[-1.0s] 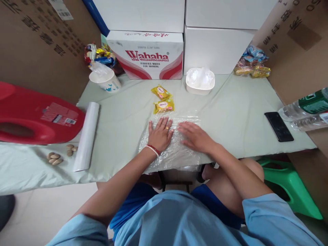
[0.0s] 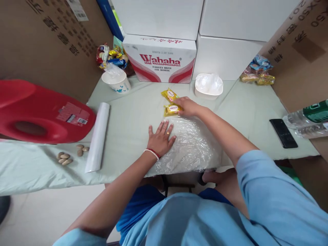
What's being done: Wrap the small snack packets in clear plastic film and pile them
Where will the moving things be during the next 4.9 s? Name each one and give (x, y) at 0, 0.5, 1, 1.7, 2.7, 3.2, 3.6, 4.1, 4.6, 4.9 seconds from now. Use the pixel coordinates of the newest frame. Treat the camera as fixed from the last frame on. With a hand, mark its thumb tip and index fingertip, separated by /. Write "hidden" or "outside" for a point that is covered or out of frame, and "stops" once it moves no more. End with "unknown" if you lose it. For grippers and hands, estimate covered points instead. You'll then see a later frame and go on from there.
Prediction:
yellow snack packet: (195, 110) (208, 110) (189, 129) (196, 126) stops
clear plastic film sheet: (186, 145) (182, 144) (205, 130) stops
white paper cup with blue print: (117, 81) (117, 81) (117, 81) (157, 102) (178, 119) (174, 119) (177, 121) (178, 120) (180, 116) (176, 112)
crumpled white plastic wrap: (114, 72) (114, 72) (114, 72) (154, 91) hidden hidden (202, 82) (206, 83) (202, 83) (206, 81)
left hand: (175, 136)/(173, 125) (175, 135)/(174, 124) (142, 114)/(138, 109) (150, 111)/(152, 114) (169, 129)/(176, 131) (164, 131)/(171, 130) (166, 135)/(172, 132) (167, 136)/(173, 133) (170, 136)/(177, 132) (171, 134)/(177, 131)

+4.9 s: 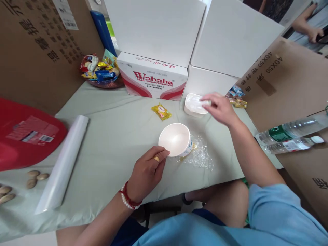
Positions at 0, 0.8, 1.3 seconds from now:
clear plastic film sheet: (199, 153) (195, 149) (188, 150)
white paper cup with blue print: (175, 140) (263, 77) (246, 78)
left hand: (164, 157)/(171, 153) (181, 167)/(179, 149) (164, 167)/(170, 167)
right hand: (202, 108)/(197, 103) (259, 81)/(272, 73) unknown

